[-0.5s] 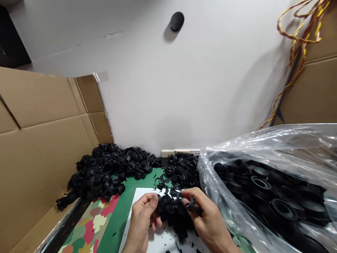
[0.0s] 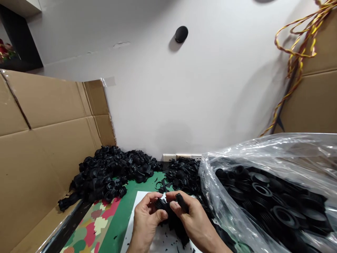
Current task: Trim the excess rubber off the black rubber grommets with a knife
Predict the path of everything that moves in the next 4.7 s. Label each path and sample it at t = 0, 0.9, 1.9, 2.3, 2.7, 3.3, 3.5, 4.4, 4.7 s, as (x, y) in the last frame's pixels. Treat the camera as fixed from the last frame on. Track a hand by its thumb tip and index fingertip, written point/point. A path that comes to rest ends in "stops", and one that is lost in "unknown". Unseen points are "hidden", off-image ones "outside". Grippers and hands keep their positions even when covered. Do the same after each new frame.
black-handled trimming knife: (181, 202) (202, 193) (199, 198) (197, 202) (204, 194) (196, 203) (196, 201) (202, 197) (207, 191)
ribbed black rubber grommet: (162, 206) (163, 206) (170, 209) (169, 213) (165, 206) (165, 206) (166, 207) (164, 208) (163, 206)
left hand: (169, 211)/(162, 197) (167, 212)/(162, 200) (173, 216)/(169, 205) (171, 217)/(171, 212) (168, 214)/(161, 205) (169, 213)/(164, 200) (168, 215)/(164, 202) (161, 196)/(159, 211) (161, 195)/(159, 210)
right hand: (172, 201)/(165, 201) (189, 190)/(181, 192) (183, 201)/(181, 202) (181, 203)/(180, 209) (190, 191)/(190, 196) (179, 208)/(178, 206) (180, 205)/(179, 205) (189, 194)/(189, 201) (193, 191)/(189, 192)

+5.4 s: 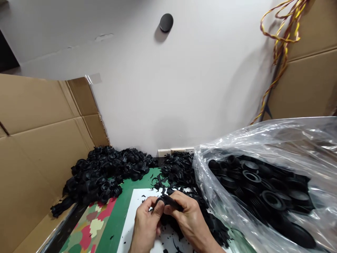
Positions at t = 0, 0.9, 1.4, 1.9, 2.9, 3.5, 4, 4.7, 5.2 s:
black-handled trimming knife: (173, 204) (182, 184) (183, 197) (177, 203) (177, 202) (176, 203) (177, 203) (176, 206) (200, 189)
ribbed black rubber grommet: (162, 207) (160, 210) (159, 207) (162, 206) (158, 205) (157, 209) (159, 209) (156, 212) (157, 214)
left hand: (163, 199)/(163, 209) (156, 201)/(156, 202) (160, 211)/(156, 200) (163, 211)/(161, 197) (158, 205)/(155, 198) (160, 209)/(155, 205) (165, 211)/(160, 200) (160, 211)/(155, 208) (160, 215)/(159, 209)
right hand: (167, 206)/(167, 215) (177, 182)/(178, 191) (169, 196)/(174, 207) (167, 203)/(173, 213) (162, 203)/(169, 214) (161, 205)/(168, 216) (162, 204)/(166, 215) (161, 206)/(165, 221) (188, 183)/(179, 187)

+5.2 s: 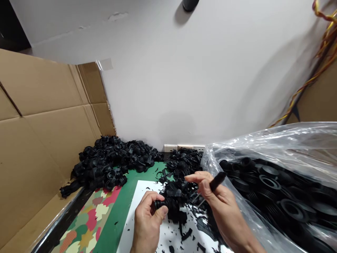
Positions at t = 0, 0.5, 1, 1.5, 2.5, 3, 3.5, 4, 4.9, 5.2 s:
black-handled trimming knife: (212, 187) (207, 201) (204, 205) (200, 216) (203, 204) (216, 196) (199, 191) (187, 196) (188, 198) (188, 208)
ribbed black rubber grommet: (161, 205) (163, 206) (164, 208) (165, 211) (165, 210) (168, 212) (166, 207) (168, 207) (170, 207) (171, 205)
left hand: (164, 207)/(163, 201) (167, 206)/(166, 205) (169, 207)/(168, 208) (173, 210)/(172, 213) (172, 210)/(169, 209) (177, 212)/(172, 212) (172, 211)/(168, 208) (175, 211)/(169, 201) (175, 216)/(169, 199) (174, 211)/(168, 197)
right hand: (200, 179)/(187, 182) (182, 203)/(182, 201) (179, 206)/(179, 207) (180, 206)/(178, 214) (179, 205)/(180, 209) (193, 190)/(192, 196) (182, 195)/(180, 197) (174, 204)/(176, 212) (175, 203)/(179, 211) (183, 192)/(178, 203)

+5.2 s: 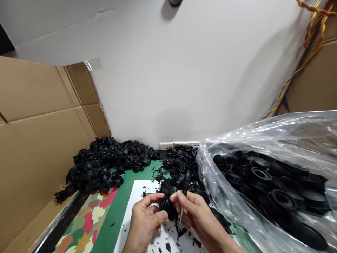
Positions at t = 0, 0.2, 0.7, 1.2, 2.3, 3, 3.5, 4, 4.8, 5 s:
black-handled trimming knife: (182, 206) (190, 186) (181, 200) (180, 199) (179, 197) (178, 199) (195, 184) (197, 195) (190, 203) (196, 206)
ribbed black rubber grommet: (165, 204) (162, 202) (166, 201) (165, 205) (161, 205) (160, 208) (157, 207) (157, 207) (158, 209) (159, 209)
left hand: (169, 210)/(163, 197) (162, 199)/(161, 198) (170, 210)/(162, 195) (171, 214)/(164, 197) (165, 210)/(160, 200) (165, 208)/(160, 204) (161, 208)/(160, 204) (161, 209)/(161, 205) (164, 211)/(163, 207) (164, 212)/(163, 207)
right hand: (176, 190)/(173, 202) (177, 190)/(175, 199) (167, 201)/(172, 211) (167, 202)/(171, 209) (167, 202)/(171, 209) (166, 203)/(167, 211) (189, 184)/(179, 185) (179, 197)/(177, 196) (171, 207)/(172, 208) (178, 199)/(178, 203)

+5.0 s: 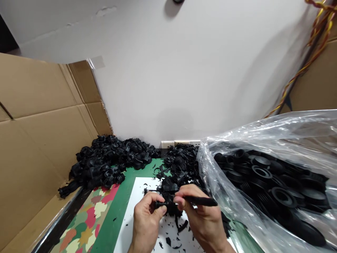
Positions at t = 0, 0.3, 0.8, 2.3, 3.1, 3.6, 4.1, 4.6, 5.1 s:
black-handled trimming knife: (196, 201) (201, 184) (192, 195) (190, 191) (189, 194) (197, 188) (186, 191) (184, 191) (183, 193)
ribbed black rubber grommet: (160, 204) (160, 202) (160, 203) (161, 204) (161, 208) (161, 206) (164, 203) (168, 203) (169, 203)
left hand: (165, 207)/(164, 203) (165, 206)/(162, 200) (165, 207)/(163, 201) (165, 207)/(165, 201) (163, 210)/(169, 205) (164, 209)/(166, 202) (168, 210)/(163, 198) (167, 198)/(167, 195) (172, 204)/(168, 198)
right hand: (178, 195)/(178, 198) (185, 182)/(185, 186) (174, 197)/(175, 199) (174, 193)/(173, 199) (171, 196)/(171, 199) (184, 187)/(180, 197) (172, 192)/(173, 197) (171, 192)/(179, 208) (171, 193)/(179, 208)

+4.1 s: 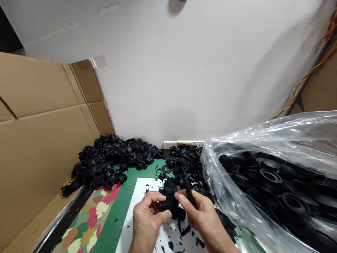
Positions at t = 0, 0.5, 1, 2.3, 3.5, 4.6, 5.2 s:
black-handled trimming knife: (190, 193) (187, 194) (187, 195) (270, 167) (222, 180) (207, 199) (211, 188)
black rubber grommet with ragged flash: hidden hidden hidden hidden (179, 183) (170, 198) (171, 198)
left hand: (170, 212)/(165, 200) (170, 201)/(169, 197) (174, 206)/(171, 200) (160, 198)/(160, 191) (188, 184)/(180, 189) (176, 200)/(166, 205) (173, 196)/(166, 206)
right hand: (175, 195)/(176, 200) (174, 194)/(182, 211) (174, 195)/(182, 211) (263, 170)/(259, 172) (203, 180)/(198, 181) (184, 195)/(184, 193) (195, 181)/(193, 185)

